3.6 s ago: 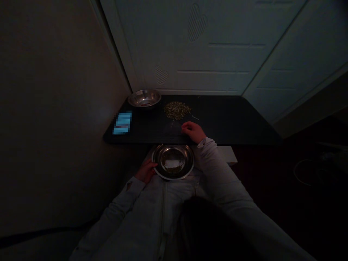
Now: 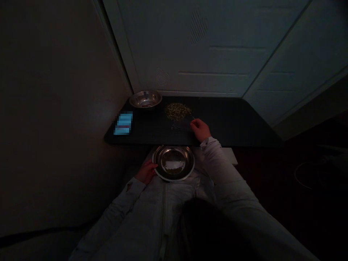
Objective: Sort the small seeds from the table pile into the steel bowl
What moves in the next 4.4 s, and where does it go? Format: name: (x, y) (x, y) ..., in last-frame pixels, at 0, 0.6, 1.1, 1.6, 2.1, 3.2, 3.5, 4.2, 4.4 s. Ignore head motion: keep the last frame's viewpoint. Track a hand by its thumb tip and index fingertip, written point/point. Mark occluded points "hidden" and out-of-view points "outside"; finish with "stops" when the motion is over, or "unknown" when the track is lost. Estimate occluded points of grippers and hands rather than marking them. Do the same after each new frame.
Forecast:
thin gray plastic card: (182, 125) (182, 126) (182, 126) (182, 126) (182, 126) (177, 135) (184, 124) stops
right hand: (191, 124)/(191, 125) (190, 125)/(190, 126) (191, 125)/(191, 126) (191, 126)/(190, 127) (191, 126)/(190, 127) (185, 132)/(185, 134) (192, 123)/(192, 124) stops

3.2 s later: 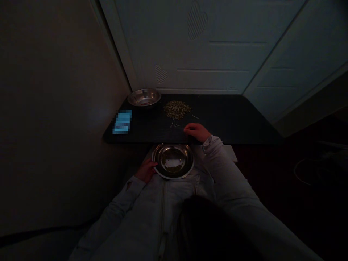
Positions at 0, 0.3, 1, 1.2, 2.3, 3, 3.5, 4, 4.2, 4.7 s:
thin gray plastic card: (176, 133) (183, 122) (182, 123) (182, 122) (190, 120) (203, 112) (202, 116) (195, 111) (192, 115) (190, 116)
right hand: (184, 130)/(185, 132) (191, 121)/(191, 122) (190, 123)/(189, 123) (191, 122)/(190, 122) (193, 124)/(195, 127) (207, 110)/(207, 113) (208, 117)/(208, 118) (202, 112)/(201, 113) (199, 113)/(198, 115) (197, 116)/(197, 118)

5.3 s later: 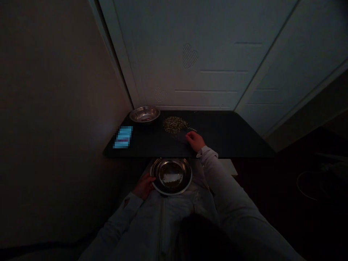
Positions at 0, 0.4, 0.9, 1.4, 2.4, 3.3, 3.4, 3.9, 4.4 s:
thin gray plastic card: (180, 136) (178, 137) (174, 139) (173, 141) (171, 143) (171, 144) stops
right hand: (185, 137)/(185, 138) (185, 137)/(185, 138) (182, 139)/(182, 140) (181, 141)/(181, 141) (179, 144)/(178, 142) (180, 144)/(179, 143) (180, 145)/(179, 144) stops

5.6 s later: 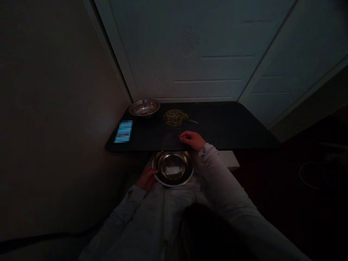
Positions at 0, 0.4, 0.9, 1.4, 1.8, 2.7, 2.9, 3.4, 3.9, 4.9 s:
thin gray plastic card: (171, 139) (173, 139) (172, 141) (171, 142) (171, 143) (174, 136) (173, 138) (173, 138) (171, 142) (188, 125)
right hand: (181, 140)/(180, 139) (181, 140)/(180, 138) (180, 141)/(179, 140) (180, 143)/(179, 141) (180, 143)/(179, 142) (182, 137)/(181, 136) (181, 138)/(181, 138) (182, 139)/(180, 138) (180, 142)/(179, 141) (195, 125)/(195, 126)

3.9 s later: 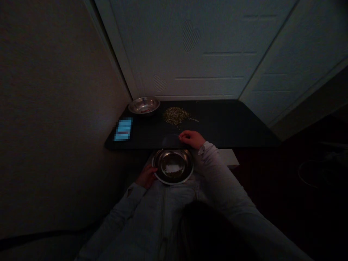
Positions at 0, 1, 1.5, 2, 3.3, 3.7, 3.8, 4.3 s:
thin gray plastic card: (171, 140) (188, 123) (191, 125) (189, 126) (184, 128) (186, 129) stops
right hand: (180, 140)/(179, 139) (195, 123)/(195, 124) (199, 124)/(198, 125) (197, 125)/(197, 127) (191, 129)/(191, 129) (194, 128)/(194, 129) stops

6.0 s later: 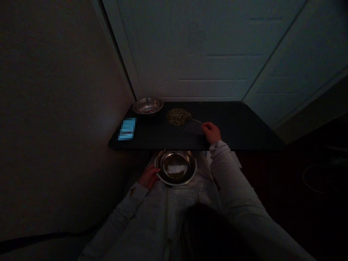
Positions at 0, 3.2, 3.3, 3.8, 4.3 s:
thin gray plastic card: (194, 128) (182, 134) (183, 133) (198, 126) (207, 114)
right hand: (202, 127)/(201, 128) (190, 135)/(190, 135) (190, 134)/(191, 135) (205, 128)/(205, 129) (213, 117)/(213, 118)

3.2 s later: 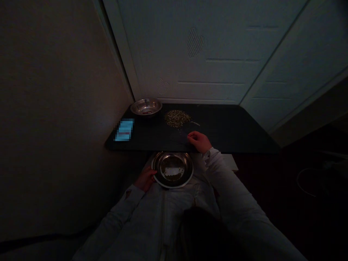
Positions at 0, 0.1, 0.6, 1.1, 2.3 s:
thin gray plastic card: (180, 136) (181, 135) (197, 128) (205, 117) (188, 128)
right hand: (187, 137)/(188, 138) (188, 136)/(189, 137) (203, 130)/(203, 132) (211, 120)/(211, 121) (195, 129)/(194, 129)

